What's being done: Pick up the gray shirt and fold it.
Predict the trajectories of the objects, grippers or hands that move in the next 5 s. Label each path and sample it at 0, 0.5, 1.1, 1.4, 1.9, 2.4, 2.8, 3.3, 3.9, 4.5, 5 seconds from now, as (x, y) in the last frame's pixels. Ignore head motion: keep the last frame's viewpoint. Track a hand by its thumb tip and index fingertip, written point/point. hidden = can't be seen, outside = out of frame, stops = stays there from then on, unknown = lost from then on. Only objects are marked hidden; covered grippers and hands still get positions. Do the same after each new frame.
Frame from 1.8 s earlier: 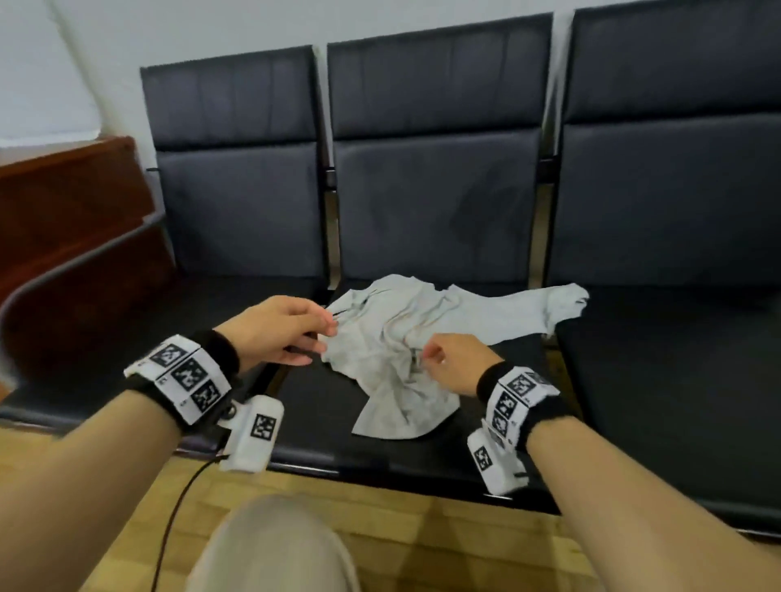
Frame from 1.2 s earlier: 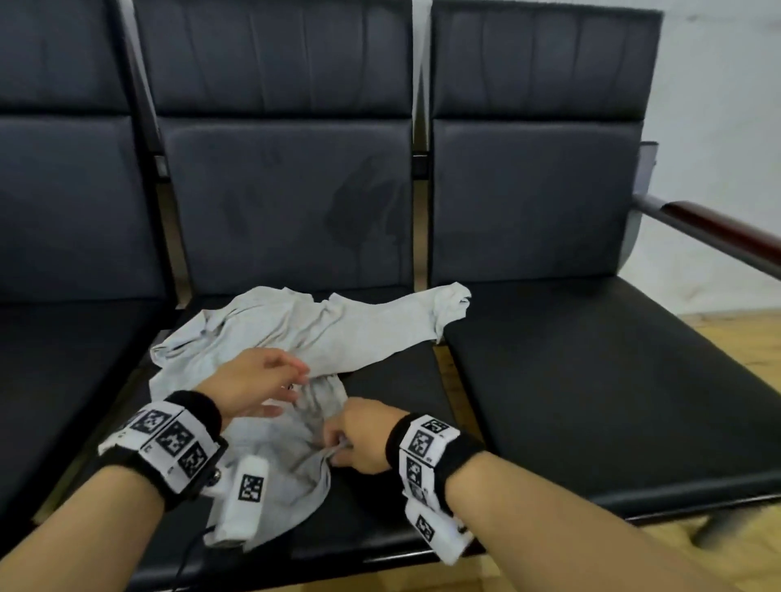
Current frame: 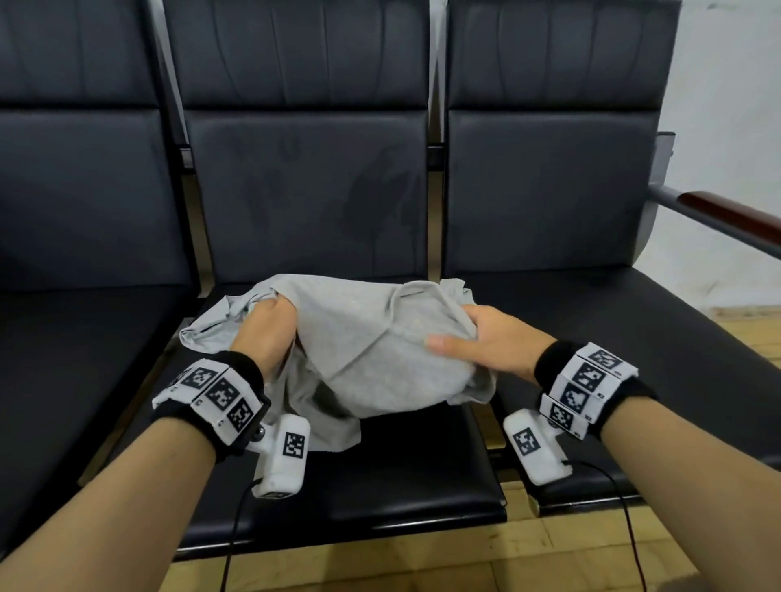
gray tank top: (372, 354) (373, 380) (372, 366) (371, 353) (383, 378) (350, 352) (354, 346) (395, 383) (400, 374) (362, 353) (357, 349)
left hand: (286, 301)/(293, 312) (314, 332)/(305, 303) (366, 308)/(354, 329) (340, 311)/(324, 320) (379, 311)/(371, 337) (255, 254)/(259, 290) (252, 258)/(257, 288) (388, 337)/(368, 274) (407, 335)/(401, 316) (289, 221)/(296, 267) (232, 253)/(239, 234)
right hand: (424, 340)/(424, 337) (445, 336)/(436, 345) (437, 359)/(440, 360) (436, 310)/(435, 319) (404, 341)/(417, 340) (431, 343)/(438, 331) (461, 317)/(442, 309) (428, 297)/(414, 319) (425, 286)/(415, 302) (444, 337)/(447, 339) (478, 265)/(459, 269)

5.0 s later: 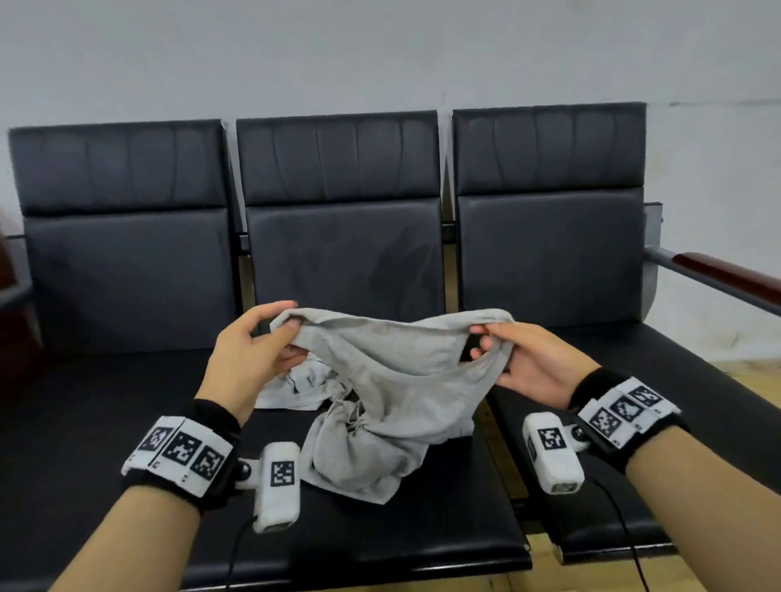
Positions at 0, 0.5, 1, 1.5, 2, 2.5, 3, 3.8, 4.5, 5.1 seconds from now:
gray tank top: (390, 397) (364, 342) (409, 282) (394, 445) (395, 458) (420, 447) (437, 449) (493, 435) (476, 438) (466, 452)
left hand: (295, 322)/(300, 307) (217, 153)/(244, 131) outside (280, 274)/(290, 267) (332, 324)/(332, 333) (395, 318)/(397, 329) (403, 316)/(417, 320) (468, 444)/(468, 419) (455, 406)/(422, 442) (460, 477)/(471, 440)
right hand: (485, 326)/(471, 329) (552, 129)/(507, 139) outside (489, 232)/(458, 231) (440, 312)/(425, 311) (406, 334)/(400, 343) (439, 324)/(422, 320) (525, 271)/(496, 254) (550, 277)/(518, 263) (560, 268)/(516, 270)

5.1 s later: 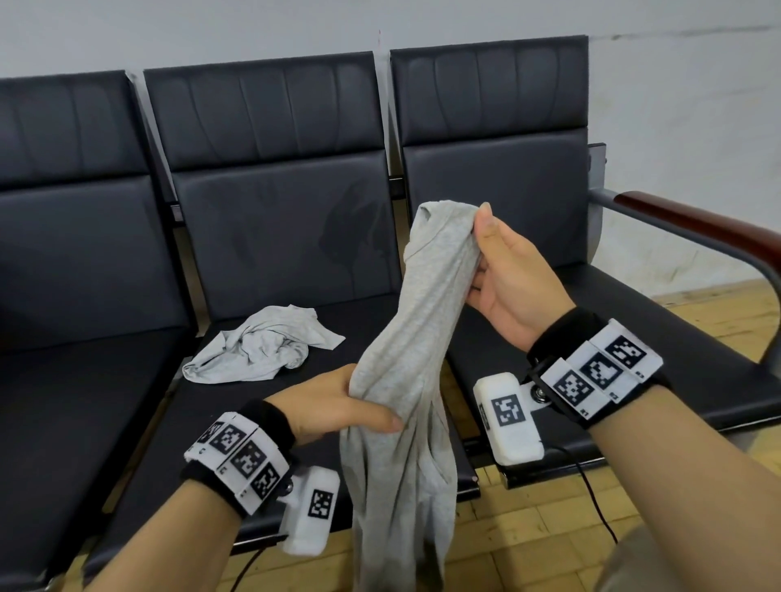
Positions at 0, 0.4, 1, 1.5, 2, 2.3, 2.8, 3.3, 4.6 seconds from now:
gray tank top: (403, 403) (389, 422) (350, 413) (356, 408) (349, 412) (349, 410) (344, 416) (355, 410) (410, 449)
left hand: (398, 427)/(412, 391) (370, 395)/(402, 377) (321, 300)/(367, 274) (290, 300)/(338, 266) (290, 307)/(363, 279) (288, 310)/(359, 291) (289, 301)/(350, 263) (311, 291)/(357, 275) (347, 349)/(367, 359)
right hand: (484, 211)/(444, 218) (427, 284)/(405, 294) (376, 363)/(384, 363) (410, 327)/(425, 357) (398, 301)/(399, 332) (381, 327)/(384, 347) (387, 317)/(356, 341) (386, 330)/(381, 359) (460, 341)/(432, 353)

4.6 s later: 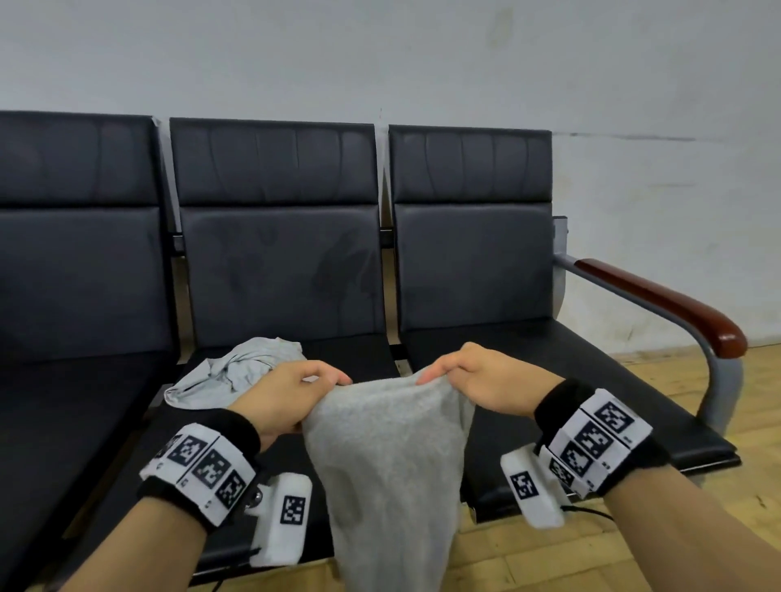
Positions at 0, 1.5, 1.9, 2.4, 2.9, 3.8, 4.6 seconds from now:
gray tank top: (390, 470) (314, 282) (328, 433) (327, 454) (325, 448) (334, 406) (379, 387)
left hand: (339, 375)/(356, 386) (246, 214)/(249, 216) (284, 406)/(283, 414) (283, 410)/(280, 416) (284, 393)/(275, 390) (303, 364)/(315, 378) (340, 362)/(343, 364)
right hand: (439, 373)/(414, 383) (393, 200)/(375, 201) (386, 389)/(392, 402) (375, 396)/(379, 406) (370, 380)/(375, 377) (360, 383)/(350, 402) (412, 360)/(402, 376)

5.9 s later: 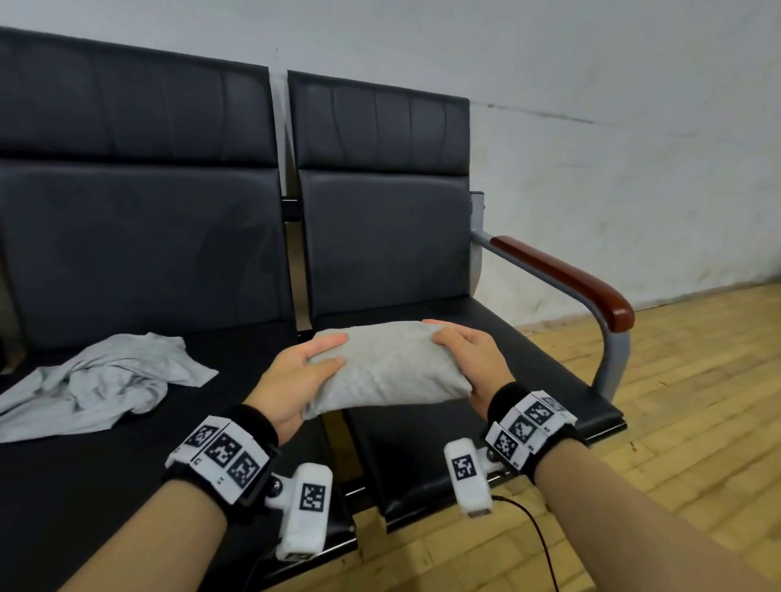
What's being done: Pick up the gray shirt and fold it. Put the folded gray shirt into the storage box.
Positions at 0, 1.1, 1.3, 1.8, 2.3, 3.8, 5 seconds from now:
gray tank top: (390, 364) outside hidden hidden hidden hidden hidden
gray tank top: (104, 385) (104, 385) (104, 385) (104, 385) (104, 385) (104, 385) (209, 432)
left hand: (340, 357)/(348, 335) outside unknown
right hand: (435, 335)/(419, 326) outside unknown

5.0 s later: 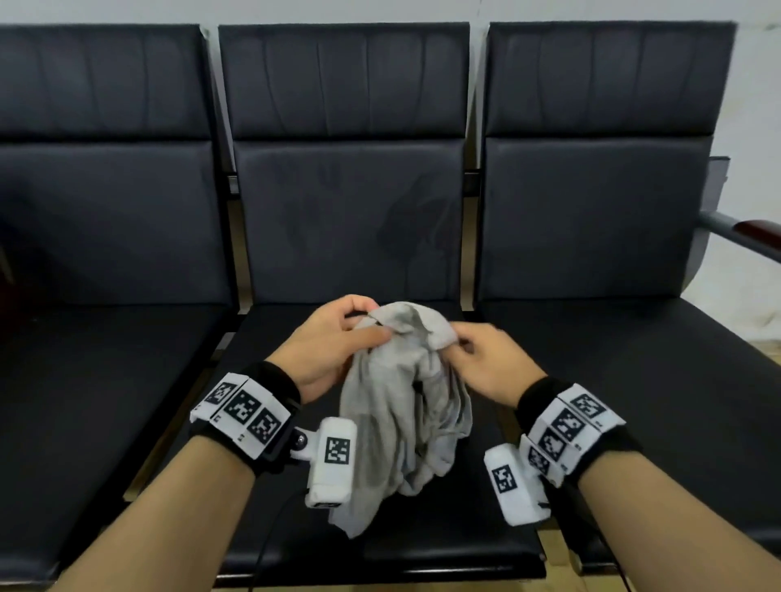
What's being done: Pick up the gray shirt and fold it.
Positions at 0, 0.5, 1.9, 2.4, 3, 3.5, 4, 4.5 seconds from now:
gray tank top: (400, 409) (409, 378) (455, 430) (426, 390) (394, 377) (382, 360) (419, 324) (466, 209)
left hand: (389, 331)/(384, 317) (307, 267)/(311, 300) (498, 390)/(488, 356) (437, 291)/(450, 292) (350, 293)/(367, 263) (302, 232)/(332, 230) (209, 21)/(281, 8) unknown
right hand: (438, 339)/(422, 338) (499, 340)/(499, 355) (465, 366)/(452, 342) (475, 362)/(470, 352) (513, 341)/(508, 340) (540, 312)/(527, 295) (696, 81)/(650, 99) unknown

